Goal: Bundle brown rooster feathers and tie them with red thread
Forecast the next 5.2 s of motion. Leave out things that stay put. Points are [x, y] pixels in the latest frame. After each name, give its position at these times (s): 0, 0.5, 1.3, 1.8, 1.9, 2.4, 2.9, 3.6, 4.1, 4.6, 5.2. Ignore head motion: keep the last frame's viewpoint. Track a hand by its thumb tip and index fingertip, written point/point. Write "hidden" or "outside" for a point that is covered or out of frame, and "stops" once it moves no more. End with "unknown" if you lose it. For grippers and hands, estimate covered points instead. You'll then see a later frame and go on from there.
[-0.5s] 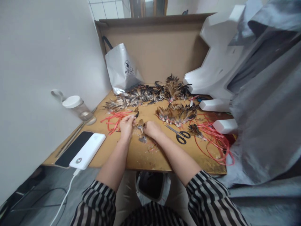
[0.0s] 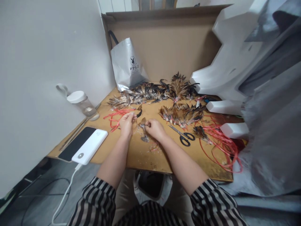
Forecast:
small bunch of brown feathers: [143, 124] [146, 121] [142, 118] [143, 117] [143, 117] [145, 117] [142, 115] [141, 114] [143, 115] [145, 115] [147, 116]
left hand: [133, 113]/[134, 114] [139, 115]/[139, 116] [144, 118]/[143, 121] [145, 118]/[144, 121] [145, 119]/[145, 121] [146, 121]/[145, 121] [145, 119]/[144, 121] [145, 120]/[144, 119] [146, 122]/[147, 121] [148, 122]/[146, 121] [149, 123]/[146, 121]
right hand: [147, 126]/[146, 126] [148, 124]/[147, 126] [146, 124]/[146, 126] [145, 124]/[145, 126] [145, 123]/[146, 125] [146, 123]/[147, 125] [151, 129]/[152, 131] [150, 121]/[151, 123] [148, 119]/[148, 120] stops

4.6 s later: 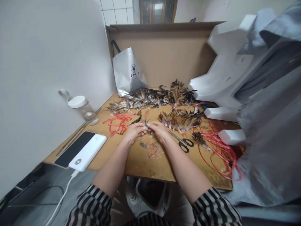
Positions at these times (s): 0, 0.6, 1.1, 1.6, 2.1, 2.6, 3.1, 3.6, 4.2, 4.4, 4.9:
small bunch of brown feathers: [145, 122] [147, 122] [147, 122] [148, 122] [142, 120] [137, 117] [141, 120] [144, 121] [146, 122] stops
left hand: [147, 128]/[146, 127] [148, 129]/[146, 127] [147, 128]/[147, 128] [148, 130]/[147, 128] [143, 125]/[142, 125] [138, 121]/[137, 121] [143, 125]/[142, 124] [145, 127]/[144, 126] [146, 128]/[147, 126] [147, 128]/[147, 128] [147, 130]/[147, 129]
right hand: [147, 124]/[147, 126] [147, 125]/[148, 127] [147, 126]/[149, 126] [147, 127]/[148, 127] [151, 127]/[151, 129] [141, 131]/[144, 132] [149, 122]/[150, 125] [149, 121]/[149, 123] [148, 123]/[150, 125] [147, 124]/[149, 126] [147, 126]/[148, 127]

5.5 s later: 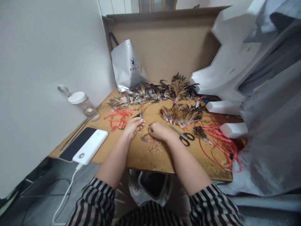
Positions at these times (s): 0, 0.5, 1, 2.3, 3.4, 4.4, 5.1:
small bunch of brown feathers: [142, 114] [142, 114] [146, 116] [145, 115] [144, 114] [147, 117] [145, 115]
left hand: [144, 120]/[143, 120] [145, 121]/[144, 121] [147, 123]/[148, 121] [146, 122]/[147, 121] [146, 121]/[146, 121] [147, 124]/[148, 123] [146, 121]/[143, 120]
right hand: [151, 131]/[151, 133] [151, 117]/[152, 118] [149, 117]/[150, 118] [148, 117]/[150, 120] [153, 127]/[157, 128] [151, 122]/[151, 121] [148, 121]/[149, 120]

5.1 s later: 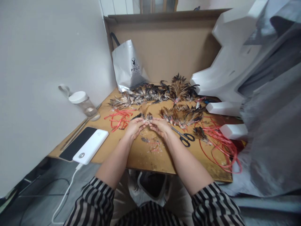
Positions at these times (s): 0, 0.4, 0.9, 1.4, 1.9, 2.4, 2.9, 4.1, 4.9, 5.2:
small bunch of brown feathers: [146, 115] [148, 116] [150, 116] [145, 115] [147, 116] [149, 116] [149, 116] [119, 108] [138, 112] [142, 115]
left hand: [146, 121]/[144, 121] [149, 123]/[148, 123] [149, 125]/[150, 124] [147, 122]/[147, 122] [148, 122]/[148, 123] [149, 124]/[149, 123] [148, 123]/[149, 124] [124, 112]/[124, 111] [140, 118]/[141, 118] [144, 122]/[146, 120]
right hand: [149, 121]/[150, 120] [148, 120]/[152, 122] [148, 120]/[151, 122] [149, 119]/[150, 120] [148, 120]/[148, 123] [148, 120]/[150, 122] [148, 120]/[149, 121] [151, 121]/[150, 120] [147, 116]/[148, 118] [146, 115]/[147, 116]

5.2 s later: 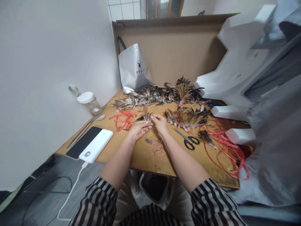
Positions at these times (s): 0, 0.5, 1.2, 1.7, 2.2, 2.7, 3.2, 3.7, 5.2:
small bunch of brown feathers: [147, 116] [147, 116] [147, 115] [133, 108] [131, 108] [142, 112] [144, 113] [143, 113] [148, 116]
left hand: [149, 123]/[150, 122] [150, 124]/[151, 123] [150, 123]/[151, 123] [138, 115]/[138, 114] [136, 114]/[136, 114] [144, 119]/[145, 118] [146, 120]/[148, 121] [145, 120]/[146, 119] [150, 124]/[149, 126]
right hand: [151, 116]/[152, 117] [150, 117]/[151, 117] [150, 119]/[150, 120] [145, 128]/[144, 127] [135, 134]/[135, 135] [148, 123]/[148, 117] [148, 124]/[147, 116] [149, 123]/[149, 124] [152, 120]/[153, 121]

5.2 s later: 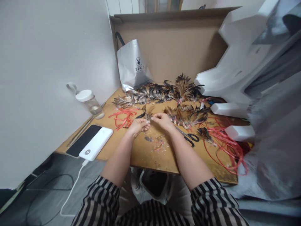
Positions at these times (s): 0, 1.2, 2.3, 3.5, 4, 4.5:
small bunch of brown feathers: [148, 114] [148, 113] [148, 113] [142, 110] [129, 107] [124, 109]
left hand: [150, 122]/[149, 124] [151, 123]/[152, 124] [152, 122]/[152, 124] [146, 115]/[147, 116] [132, 111]/[135, 112] [129, 110]/[131, 111]
right hand: [152, 118]/[153, 119] [149, 118]/[150, 120] [149, 118]/[152, 122] [149, 120]/[148, 116] [135, 106]/[135, 101] [129, 94]/[133, 86]

